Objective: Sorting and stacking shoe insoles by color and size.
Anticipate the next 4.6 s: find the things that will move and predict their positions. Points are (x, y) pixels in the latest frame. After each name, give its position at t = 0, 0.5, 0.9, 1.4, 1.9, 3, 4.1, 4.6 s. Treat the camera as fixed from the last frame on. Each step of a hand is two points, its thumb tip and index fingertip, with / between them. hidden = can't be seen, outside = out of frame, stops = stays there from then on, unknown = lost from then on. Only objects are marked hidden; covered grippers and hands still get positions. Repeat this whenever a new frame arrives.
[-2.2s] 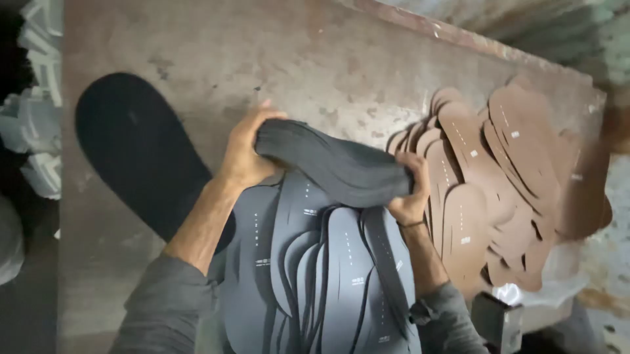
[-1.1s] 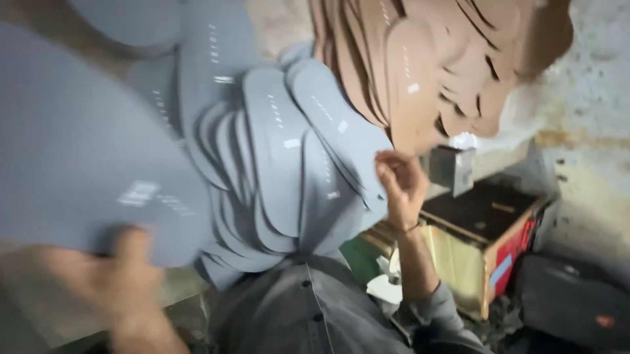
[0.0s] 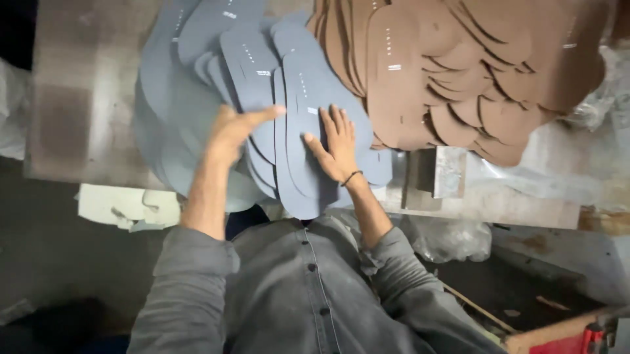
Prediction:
single grey insole with black underside: (313, 113) (329, 135) hidden hidden hidden hidden hidden hidden
bundle of grey insoles: (261, 103) (302, 112) (300, 111) (349, 137) (330, 168) (294, 131) (306, 143) (300, 124)
left hand: (277, 111)/(257, 102) (306, 133)/(289, 105) (283, 149)/(283, 81) (340, 149)/(351, 124) (306, 178)/(296, 144) (264, 160)/(271, 146) (267, 162)/(254, 121) (275, 127)/(268, 103)
right hand: (310, 139)/(325, 113) (327, 159)/(323, 131) (350, 175)/(411, 151) (380, 158)/(389, 127) (365, 167)/(356, 144) (353, 154)/(343, 135) (355, 182)/(364, 136) (309, 166)/(334, 103)

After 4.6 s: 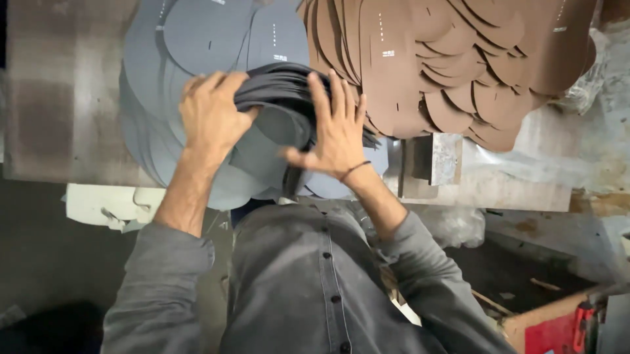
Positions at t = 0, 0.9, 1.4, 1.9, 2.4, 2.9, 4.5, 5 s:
bundle of grey insoles: (283, 96) (287, 133) (292, 115) outside outside outside stops
bundle of grey insoles: hidden hidden (201, 83) (201, 83) (201, 83) (201, 83) outside (163, 77)
left hand: (257, 101)/(246, 74) (246, 146)/(217, 110) (224, 114)/(205, 75) outside outside outside (154, 21)/outside (97, 77)/(84, 31)
right hand: (295, 143)/(319, 72) (345, 152)/(363, 118) (340, 139)/(359, 120) outside outside outside (246, 124)/(326, 84) (144, 139)/(139, 47)

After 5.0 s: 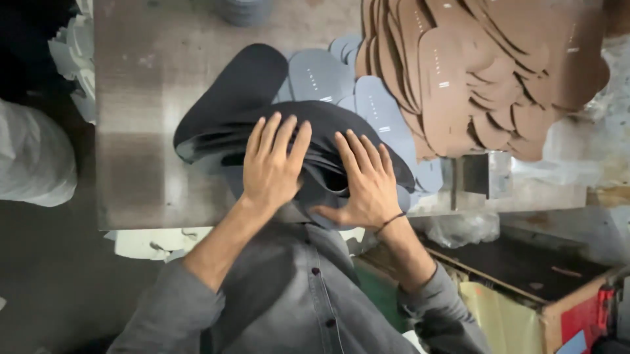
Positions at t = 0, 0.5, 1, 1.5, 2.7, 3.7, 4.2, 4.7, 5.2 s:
bundle of grey insoles: (310, 143) (295, 144) (286, 177) (259, 193) (253, 204) (238, 200) (236, 220) outside outside
left hand: (299, 157)/(307, 125) (264, 142)/(276, 125) (241, 191)/(254, 168) (216, 215)/(179, 172) (201, 227)/(192, 188) (196, 231)/(177, 195) (189, 230)/(153, 195) unknown
right hand: (325, 202)/(342, 131) (341, 162)/(320, 117) (326, 184)/(305, 160) (315, 213)/(312, 175) (305, 213)/(280, 182) (289, 186)/(278, 164) (293, 222)/(287, 189) (283, 40)/(299, 37) outside

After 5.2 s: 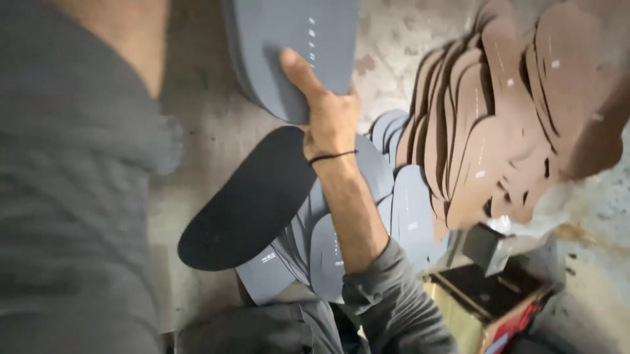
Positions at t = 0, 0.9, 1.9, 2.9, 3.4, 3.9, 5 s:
single grey insole with black underside: (251, 200) (217, 178) (187, 263) (215, 281) (201, 282) hidden hidden
bundle of grey insoles: (325, 246) (325, 246) (323, 244) (228, 252) (235, 304) (296, 283) (283, 279)
left hand: (217, 27)/outside (219, 252)/(194, 226) (194, 298)/(182, 270) (187, 318)/(180, 274) (193, 317)/(190, 271) (212, 299)/(108, 349) (261, 295)/(268, 266)
right hand: (296, 62)/(309, 52) (330, 284)/(346, 256) (341, 292)/(330, 276) (284, 296)/(295, 233) outside/(266, 288) (308, 297)/(294, 278) (338, 286)/(341, 271)

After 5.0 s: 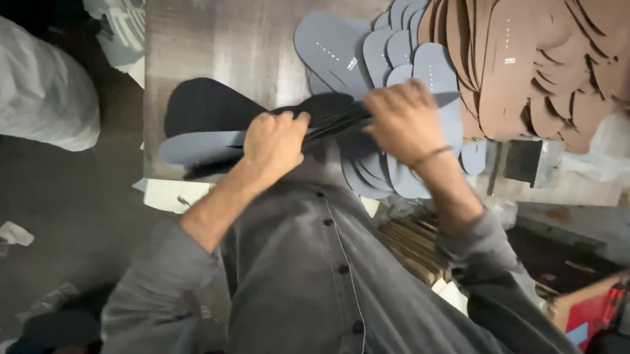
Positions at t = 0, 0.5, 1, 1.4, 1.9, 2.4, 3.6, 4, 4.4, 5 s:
bundle of grey insoles: (315, 123) (343, 128) (306, 117) (300, 153) (294, 153) (297, 164) (298, 169) (298, 170) (297, 148) (264, 149)
single grey insole with black underside: hidden hidden hidden (228, 86) (228, 86) (228, 86) (233, 92) (172, 29) hidden hidden
left hand: (295, 149)/(302, 114) (275, 94)/(274, 68) (244, 159)/(153, 139) (246, 178)/(216, 136) (236, 167)/(237, 147) (211, 136)/(235, 109) (212, 97)/(181, 81) (171, 49)/(134, 26) (303, 182)/(245, 120) (223, 178)/(183, 144)
right hand: (366, 125)/(368, 96) (386, 146)/(402, 73) (340, 160)/(326, 119) (340, 155)/(326, 135) (345, 158)/(321, 136) (336, 173)/(309, 143) (339, 181)/(308, 152) (336, 182)/(308, 151) (328, 149)/(317, 124) (343, 165)/(348, 123)

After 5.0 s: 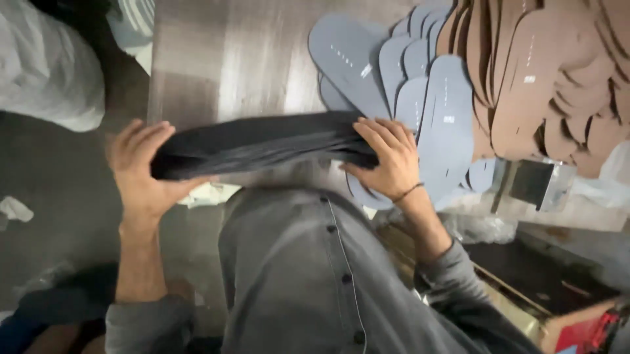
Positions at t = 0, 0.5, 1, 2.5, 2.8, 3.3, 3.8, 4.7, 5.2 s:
bundle of grey insoles: (268, 145) (274, 122) (261, 171) (275, 156) (273, 155) outside outside hidden hidden
bundle of grey insoles: (394, 88) (394, 88) (394, 88) (394, 88) (394, 88) (394, 88) (394, 88) (427, 127) (420, 125)
left hand: (223, 171)/(183, 133) (227, 157)/(214, 129) (228, 179)/(208, 148) (236, 179)/(208, 137) (219, 161)/(209, 129) (201, 62)/outside (204, 159)/(177, 144) (381, 126)/(354, 104) (400, 114)/(382, 105)
right hand: (348, 167)/(358, 125) (341, 138)/(347, 113) (335, 185)/(316, 147) (331, 169)/(340, 138) (337, 167)/(339, 143) outside outside (395, 173)/(439, 160) (412, 177)/(419, 143)

